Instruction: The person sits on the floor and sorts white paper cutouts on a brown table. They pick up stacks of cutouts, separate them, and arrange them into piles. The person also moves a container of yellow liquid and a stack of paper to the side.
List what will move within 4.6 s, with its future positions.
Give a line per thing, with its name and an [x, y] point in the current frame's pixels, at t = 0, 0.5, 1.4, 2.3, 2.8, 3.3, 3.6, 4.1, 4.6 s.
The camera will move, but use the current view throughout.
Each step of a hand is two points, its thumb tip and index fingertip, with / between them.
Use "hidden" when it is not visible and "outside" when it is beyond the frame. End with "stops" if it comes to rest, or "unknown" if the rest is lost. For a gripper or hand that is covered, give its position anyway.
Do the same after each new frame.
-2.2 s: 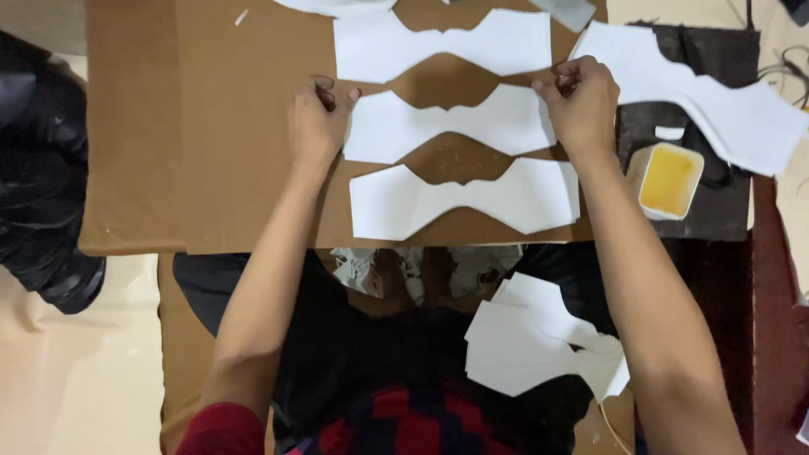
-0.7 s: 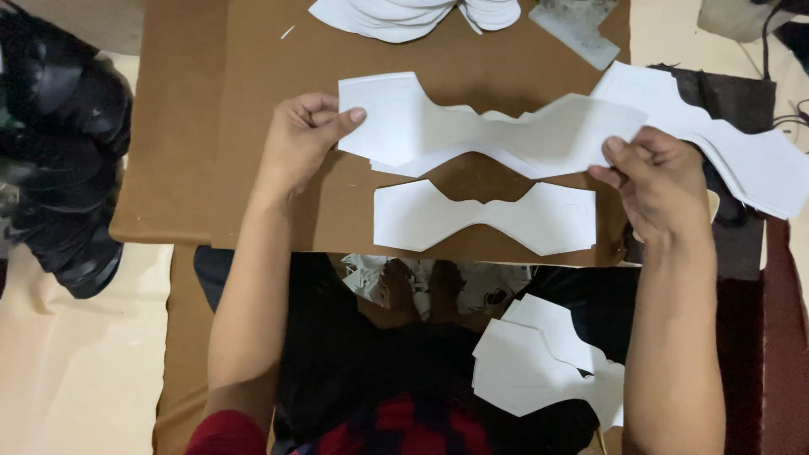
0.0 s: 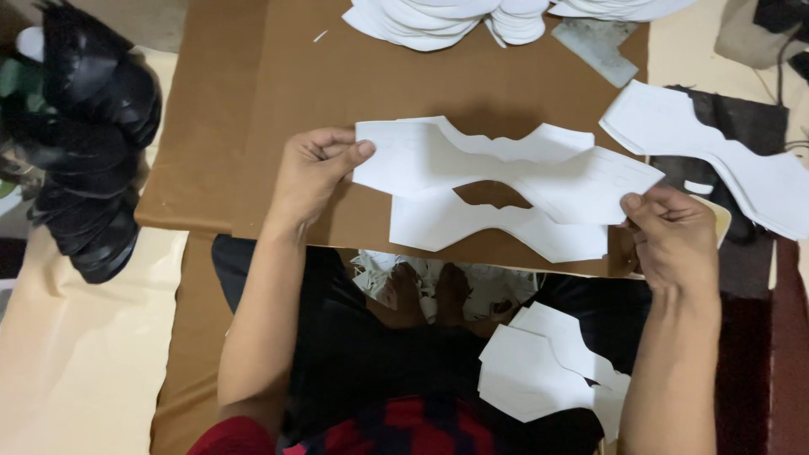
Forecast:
stack of white paper cutouts: [502, 168] [498, 167] [496, 160] [501, 62] stops
thin bunch of white paper cutouts: hidden hidden hidden [527, 15] [495, 151] [490, 173] [494, 143] [493, 171] [474, 216]
left hand: [365, 148]/[367, 142] [362, 145]/[368, 142] [367, 144]/[364, 134] [393, 15]/[382, 10] [387, 139]/[378, 145] [391, 164]/[380, 176] [394, 137]/[386, 144] [385, 153]/[376, 154] [360, 208]/[356, 200]
right hand: [633, 198]/[639, 195] [631, 192]/[635, 186] [622, 185]/[639, 183] [690, 21]/[714, 9] [601, 162]/[612, 166] [589, 185]/[602, 192] [595, 156]/[607, 160] [603, 198]/[615, 199] [576, 230]/[589, 224]

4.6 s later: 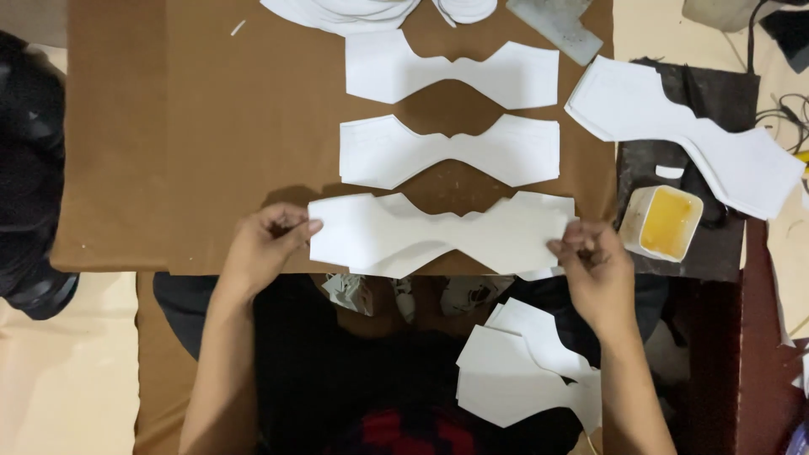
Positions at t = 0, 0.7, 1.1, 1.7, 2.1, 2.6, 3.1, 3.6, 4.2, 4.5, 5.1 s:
thin bunch of white paper cutouts: [442, 233] [457, 163] [456, 152] [447, 138] [447, 138] [447, 138] [447, 138] [447, 138] hidden hidden hidden
white paper cutout: hidden hidden hidden hidden [551, 366] [549, 370] [562, 384] [520, 296] [453, 160] [450, 144] [449, 155]
left hand: [319, 232]/[313, 221] [350, 161]/[340, 161] [355, 151]/[346, 150] [349, 147]/[336, 143] [500, 347]/[485, 304] [482, 321]/[467, 304] [466, 334]/[467, 323] [369, 251]/[376, 248] [346, 146]/[338, 150] [353, 127]/[344, 130] [483, 332]/[470, 308]
right hand: [550, 242]/[564, 235] [563, 176]/[576, 175] [560, 159]/[571, 158] [624, 177]/[633, 174] [615, 383]/[635, 372] [632, 403]/[645, 404] [655, 433]/[667, 445] [678, 343]/[687, 334] [573, 181]/[582, 179] [559, 149]/[566, 146] [634, 356]/[642, 358]

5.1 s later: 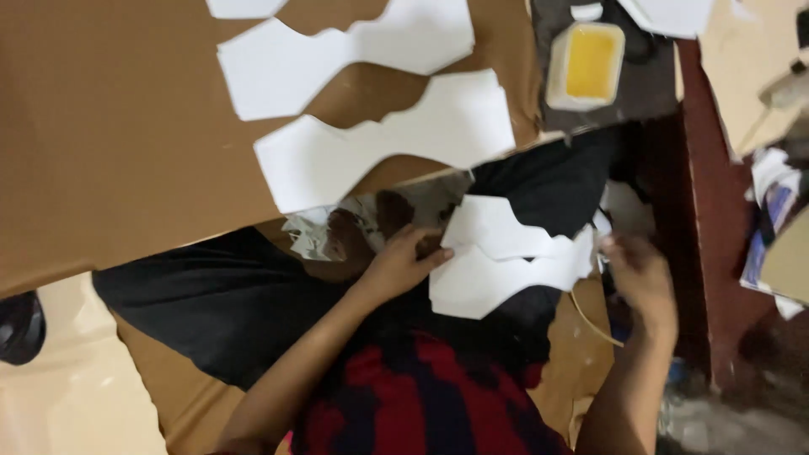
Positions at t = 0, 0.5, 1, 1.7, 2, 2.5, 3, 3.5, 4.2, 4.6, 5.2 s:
white paper cutout: hidden [530, 273] [528, 275] [552, 302] [458, 172] [353, 75] [353, 75] [353, 75] [353, 75] hidden hidden
white paper cutout: hidden hidden hidden hidden hidden [525, 255] [525, 255] [524, 255] [534, 259] [378, 82] [353, 73]
left hand: [451, 252]/[437, 235] [468, 224]/[451, 216] [452, 267]/[441, 261] [463, 307]/[459, 299] [321, 174]/[322, 199] [268, 75]/[249, 87] [459, 288]/[436, 265] [455, 231]/[442, 225] [411, 259]/[415, 255] [241, 102]/[243, 122] [424, 243]/[421, 241]
right hand: [604, 239]/[614, 241] [601, 266]/[614, 259] [611, 270]/[629, 276] [653, 300]/[659, 306] [604, 171]/[603, 162] [589, 59]/[582, 48] [589, 287]/[598, 274] [602, 286]/[610, 283] [665, 265]/[671, 266] [532, 86]/[534, 80] [620, 185]/[620, 184]

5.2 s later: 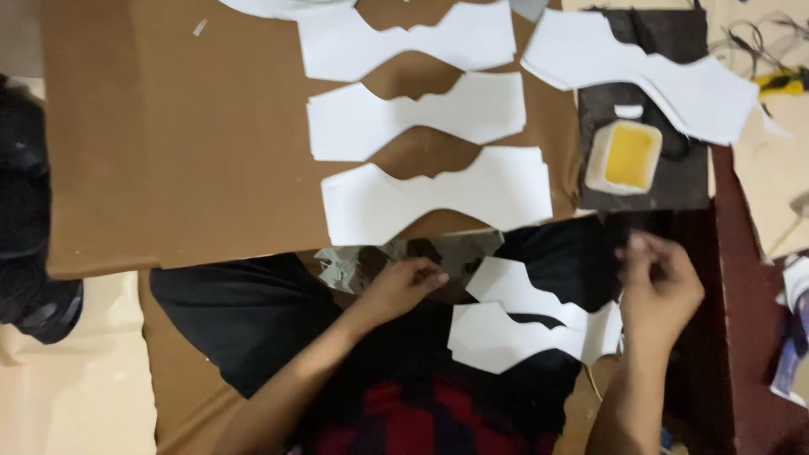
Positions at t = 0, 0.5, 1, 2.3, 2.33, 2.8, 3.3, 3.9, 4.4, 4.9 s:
white paper cutout: [546, 339] [524, 325] [526, 323] [351, 56] [347, 98] [347, 98] [347, 98] [347, 98] [347, 98] hidden
white paper cutout: hidden hidden hidden [540, 315] [540, 315] [540, 315] [559, 308] [545, 322] [410, 216] [365, 114]
left hand: [445, 278]/[441, 276] [464, 270]/[456, 267] [469, 320]/[453, 286] [245, 43]/[239, 47] [255, 59]/[246, 62] [460, 348]/[442, 311] [459, 317]/[447, 306] [462, 292]/[453, 285] [304, 197]/[317, 204] [279, 88]/[259, 90]
right hand: [638, 241]/[637, 240] [593, 326]/[600, 318] [591, 319]/[617, 312] [538, 35]/[541, 17] [543, 48]/[541, 34] [628, 307]/[628, 303] [585, 321]/[599, 314] [635, 336]/[654, 336] [549, 195]/[554, 183] [550, 94]/[557, 84]

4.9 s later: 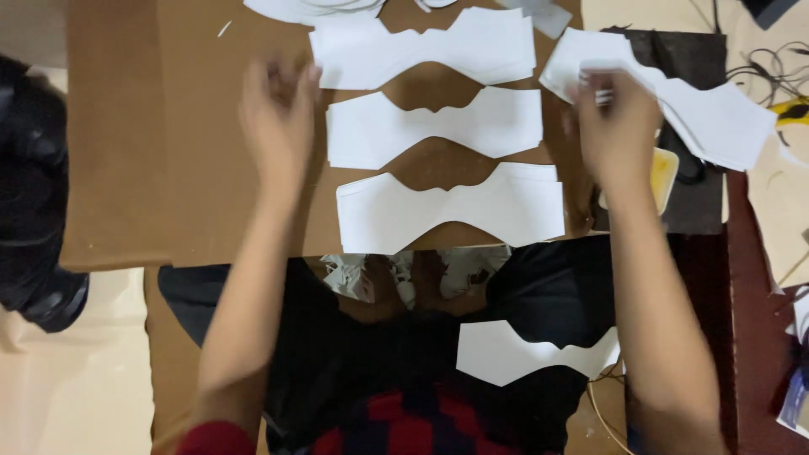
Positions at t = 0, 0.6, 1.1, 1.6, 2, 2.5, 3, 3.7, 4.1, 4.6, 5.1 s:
stack of white paper cutouts: [423, 49] [423, 49] [423, 49] [423, 49] [423, 49] [406, 36] [396, 55] [351, 31] [355, 321] [417, 442] outside
white paper cutout: [559, 356] [551, 326] [517, 289] [431, 176] [410, 47] hidden hidden hidden hidden hidden hidden
left hand: [314, 71]/[294, 73] [477, 309]/[469, 307] [404, 245]/[403, 238] [316, 160]/[307, 164] [322, 40]/[303, 38] [347, 65]/[322, 52] [346, 65]/[325, 31] [238, 129]/[295, 93] [292, 198]/[348, 226] [304, 268]/[351, 324] outside/[443, 434]
right hand: [582, 87]/[590, 78] [601, 327]/[602, 322] [639, 350]/[629, 341] [550, 196]/[554, 183] [505, 76]/[513, 57] [479, 46]/[515, 22] [475, 57]/[470, 25] [476, 74]/[493, 52] [468, 321]/[485, 262] [481, 356]/[498, 304] [504, 399]/[513, 359]

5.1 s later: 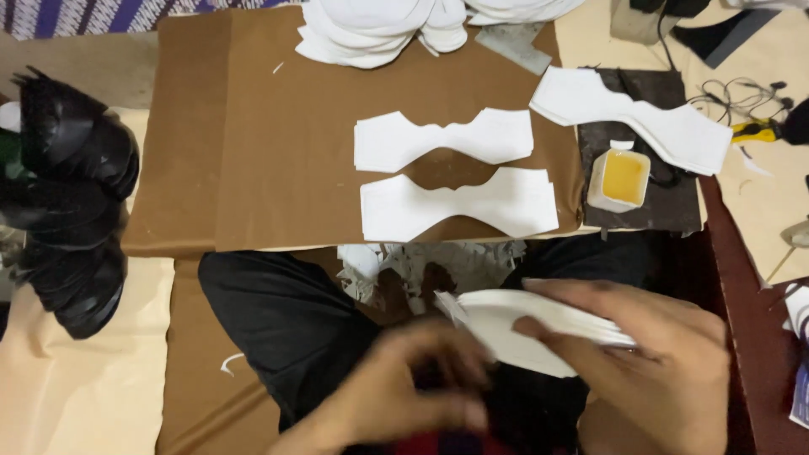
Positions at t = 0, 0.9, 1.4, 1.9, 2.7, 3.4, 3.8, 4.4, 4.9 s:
stack of white paper cutouts: [525, 329] [460, 272] [430, 299] [447, 262] [443, 282] [447, 283] [454, 294] [456, 291] [468, 276]
left hand: [480, 416]/[482, 373] [466, 324]/[471, 267] [446, 319]/[473, 283] [435, 268]/[447, 259] [446, 291]/[435, 281] [435, 300]/[430, 286] [432, 313]/[444, 289] [442, 310]/[449, 287] [464, 293]/[457, 277]
right hand: [537, 329]/[543, 284] [513, 273]/[506, 258] [472, 311]/[466, 277] [478, 264]/[470, 256] [478, 290]/[478, 265] [509, 292]/[488, 268] [483, 326]/[484, 299] [480, 336]/[483, 306] [471, 332]/[530, 237]

